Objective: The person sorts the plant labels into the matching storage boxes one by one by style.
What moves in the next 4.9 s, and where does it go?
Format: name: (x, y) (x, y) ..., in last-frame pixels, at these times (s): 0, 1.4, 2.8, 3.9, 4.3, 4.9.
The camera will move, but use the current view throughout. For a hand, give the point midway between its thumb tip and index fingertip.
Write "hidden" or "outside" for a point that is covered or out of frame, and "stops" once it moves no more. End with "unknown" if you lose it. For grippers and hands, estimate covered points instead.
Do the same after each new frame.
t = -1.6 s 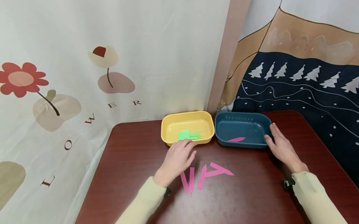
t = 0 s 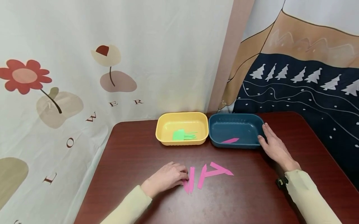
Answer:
pink plant label: (186, 184) (188, 180) (223, 156) (239, 136) (239, 137) (233, 142)
left hand: (181, 184) (179, 181) (215, 156) (231, 137) (232, 137) (231, 134)

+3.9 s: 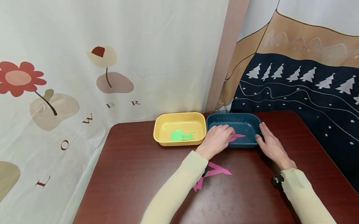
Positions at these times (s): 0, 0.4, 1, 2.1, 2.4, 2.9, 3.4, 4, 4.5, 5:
pink plant label: (237, 136) (237, 136) (230, 142) stops
pink plant label: (195, 188) (195, 188) (195, 188) (195, 188) (195, 188) (195, 188) (195, 188) (190, 180) stops
left hand: (229, 137) (229, 136) (229, 134) (200, 154) (198, 160) (191, 172) (189, 179) (188, 180) stops

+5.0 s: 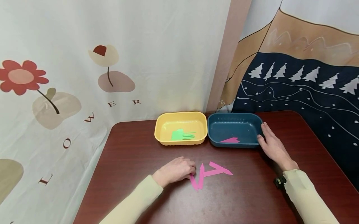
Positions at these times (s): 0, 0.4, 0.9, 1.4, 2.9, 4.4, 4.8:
pink plant label: (193, 180) (194, 181) (196, 180) (197, 181) (226, 156) (231, 140) (231, 141)
left hand: (186, 178) (185, 178) (186, 179) (186, 179) (215, 156) (223, 137) (223, 136)

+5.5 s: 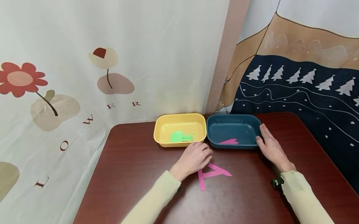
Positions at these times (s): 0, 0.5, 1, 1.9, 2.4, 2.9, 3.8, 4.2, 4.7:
pink plant label: (211, 174) (211, 174) (211, 174) (219, 174) (221, 175) (221, 175) (220, 177) (220, 178) (222, 175)
left hand: (207, 156) (202, 167) (209, 174) (207, 174) (208, 174) (209, 172) (209, 173) stops

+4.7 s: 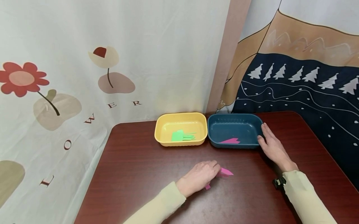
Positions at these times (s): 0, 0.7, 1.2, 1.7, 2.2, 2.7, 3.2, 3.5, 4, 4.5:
pink plant label: (223, 175) (232, 166) (237, 156) (243, 144) (243, 138) (236, 138) (232, 141) (232, 141) (232, 141) hidden
left hand: (209, 174) (219, 166) (226, 156) (233, 145) (234, 140) (227, 138) (226, 135) (222, 136) (212, 149) (205, 168)

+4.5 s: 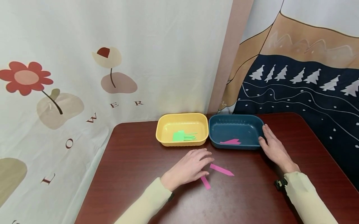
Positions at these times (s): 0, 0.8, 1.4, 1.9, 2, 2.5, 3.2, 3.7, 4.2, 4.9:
pink plant label: (206, 182) (206, 182) (206, 184) (208, 183) (208, 182) (208, 181) (209, 181) (208, 179) (213, 174) (227, 153)
left hand: (206, 168) (201, 182) (201, 182) (202, 180) (202, 180) (202, 179) (200, 177) (200, 179) (205, 172) (218, 156)

